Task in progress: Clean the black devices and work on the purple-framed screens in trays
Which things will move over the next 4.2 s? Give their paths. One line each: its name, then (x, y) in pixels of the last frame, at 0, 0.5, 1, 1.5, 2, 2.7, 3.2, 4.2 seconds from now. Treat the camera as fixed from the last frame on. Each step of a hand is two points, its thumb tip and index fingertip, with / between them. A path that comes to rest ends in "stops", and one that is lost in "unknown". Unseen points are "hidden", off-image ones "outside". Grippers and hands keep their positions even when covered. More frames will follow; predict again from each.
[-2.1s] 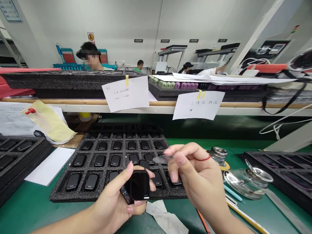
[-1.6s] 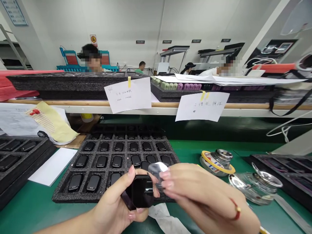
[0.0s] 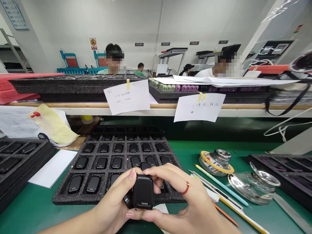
black smartwatch body: (144, 192) (145, 192) (146, 165) (146, 165) (145, 165) (145, 165) (145, 165) hidden
black smartwatch body: (129, 199) (130, 198) (121, 166) (138, 181) (144, 190) (144, 192) (142, 191) (146, 181)
clear protective film: hidden hidden hidden hidden (160, 173) (160, 168) (142, 193) hidden
left hand: (138, 168)/(149, 183) (141, 169)/(151, 183) (123, 150)/(131, 158) (140, 162)/(147, 178) (141, 168)/(158, 185) (140, 168)/(160, 181) (140, 168)/(161, 183) (138, 163)/(141, 177)
right hand: (142, 210)/(145, 175) (147, 202)/(139, 174) (148, 171)/(145, 159) (140, 197)/(145, 188) (169, 172)/(173, 180) (170, 180)/(169, 182) (170, 218)/(143, 211) (150, 188)/(142, 164)

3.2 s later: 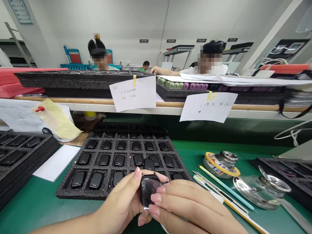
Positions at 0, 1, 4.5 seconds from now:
black smartwatch body: (149, 190) (152, 180) (127, 124)
left hand: (147, 166)/(167, 183) (143, 161)/(145, 176) (155, 209)/(143, 205)
right hand: (180, 220)/(151, 211) (154, 187)/(148, 163) (124, 131)/(124, 127)

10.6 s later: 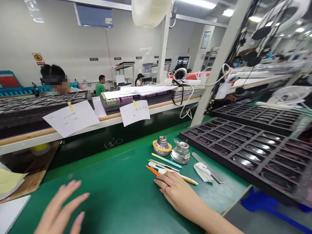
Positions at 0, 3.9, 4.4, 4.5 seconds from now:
foam tray of purple-framed screens: (244, 151) (88, 200) (114, 163) (114, 163)
right hand: (162, 186)/(154, 184) (149, 201)/(147, 177) (166, 176)/(161, 168) (167, 172)/(162, 166)

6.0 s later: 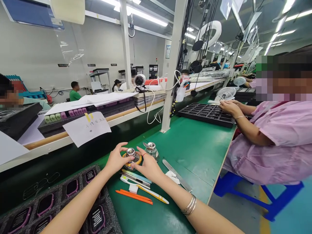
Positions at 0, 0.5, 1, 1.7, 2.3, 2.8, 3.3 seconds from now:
right hand: (132, 164)/(134, 146) (130, 166)/(134, 146) (130, 166)/(135, 146) (131, 166)/(134, 147) (130, 167)/(134, 149) (132, 162)/(134, 154) (133, 162)/(134, 154)

